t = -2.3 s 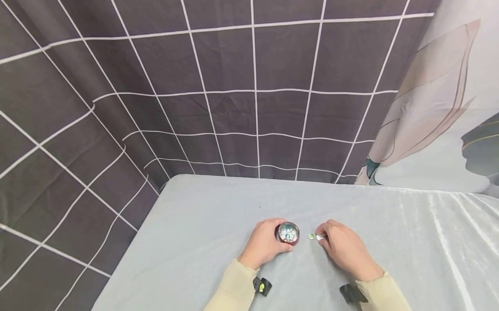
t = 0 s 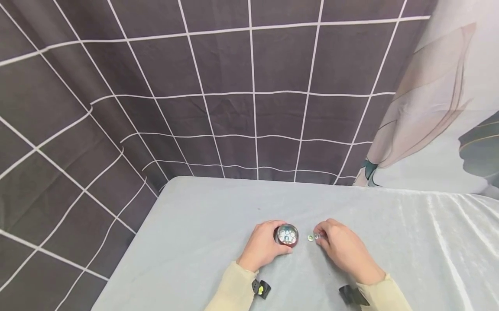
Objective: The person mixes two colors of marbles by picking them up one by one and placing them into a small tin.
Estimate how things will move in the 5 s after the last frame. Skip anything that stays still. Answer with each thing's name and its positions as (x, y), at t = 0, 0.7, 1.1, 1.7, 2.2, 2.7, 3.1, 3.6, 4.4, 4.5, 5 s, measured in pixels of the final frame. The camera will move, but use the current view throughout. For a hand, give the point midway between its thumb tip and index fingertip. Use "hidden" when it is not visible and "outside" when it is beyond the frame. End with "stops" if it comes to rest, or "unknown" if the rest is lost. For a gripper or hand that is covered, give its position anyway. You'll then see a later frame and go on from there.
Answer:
clear glass marble: (316, 237) (313, 233) (312, 232) (309, 231) (303, 231) (298, 231) (296, 231) (293, 231) hidden hidden hidden
right hand: (321, 239) (318, 236) (317, 235) (314, 234) (307, 234) (302, 234) (300, 233) (297, 234) (297, 233) (298, 232) (304, 231)

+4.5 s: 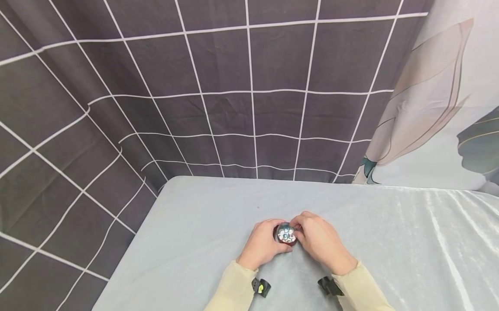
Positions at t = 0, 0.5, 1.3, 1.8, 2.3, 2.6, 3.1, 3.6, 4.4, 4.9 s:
right hand: (297, 231) (304, 229) (316, 228) (319, 230) (316, 234) (315, 236) (314, 237) stops

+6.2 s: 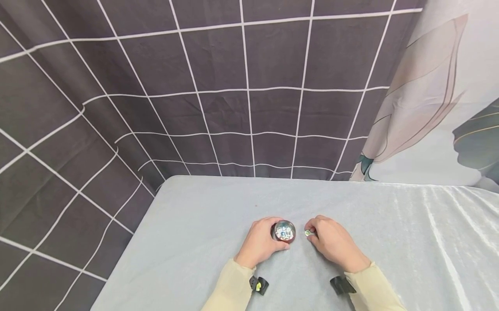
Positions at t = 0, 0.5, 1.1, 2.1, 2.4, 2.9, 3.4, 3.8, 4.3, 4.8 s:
green glass marble: (307, 232) (307, 233) (307, 232) (305, 232) (305, 231) (304, 229) (303, 229) (301, 228) (297, 229) (294, 229)
right hand: (312, 236) (312, 236) (312, 236) (310, 235) (310, 234) (309, 231) (307, 231) (305, 231) (301, 231) (297, 231)

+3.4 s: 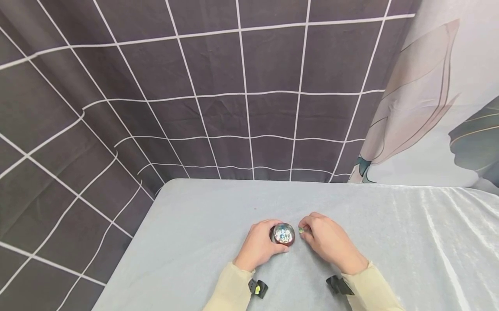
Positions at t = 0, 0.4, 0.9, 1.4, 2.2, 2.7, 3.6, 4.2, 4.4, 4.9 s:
green glass marble: (302, 231) (299, 231) (296, 231) (292, 232) (287, 231) (283, 233) (278, 232) (279, 233) hidden hidden
right hand: (306, 233) (304, 233) (299, 233) (295, 233) (290, 235) (287, 234) stops

